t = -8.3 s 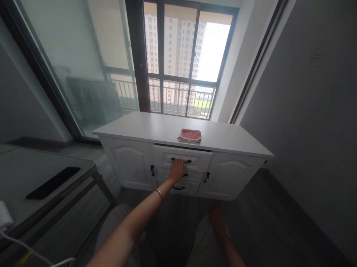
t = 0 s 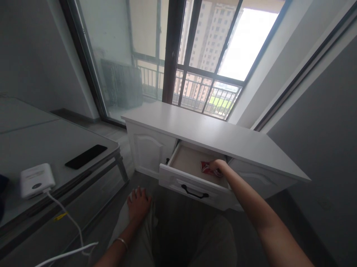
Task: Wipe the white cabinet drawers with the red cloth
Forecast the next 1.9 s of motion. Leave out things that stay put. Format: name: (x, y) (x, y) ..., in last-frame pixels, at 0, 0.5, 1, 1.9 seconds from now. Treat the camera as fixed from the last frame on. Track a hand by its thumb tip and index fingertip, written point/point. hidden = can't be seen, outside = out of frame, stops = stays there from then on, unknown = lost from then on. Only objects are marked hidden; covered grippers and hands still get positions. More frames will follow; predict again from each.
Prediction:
red cloth: hidden (199, 171) (183, 149) (172, 163)

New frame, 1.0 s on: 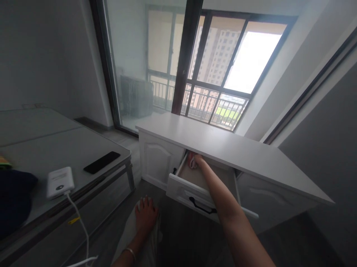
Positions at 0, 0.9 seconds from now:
red cloth: (191, 160) (180, 174)
right hand: (184, 155)/(187, 159) (180, 179)/(179, 179)

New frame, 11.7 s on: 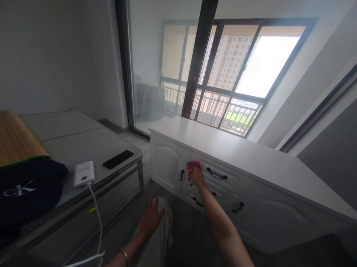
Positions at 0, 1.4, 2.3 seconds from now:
left hand: (161, 208)/(157, 199) (162, 204)/(156, 197) (207, 204)/(210, 192)

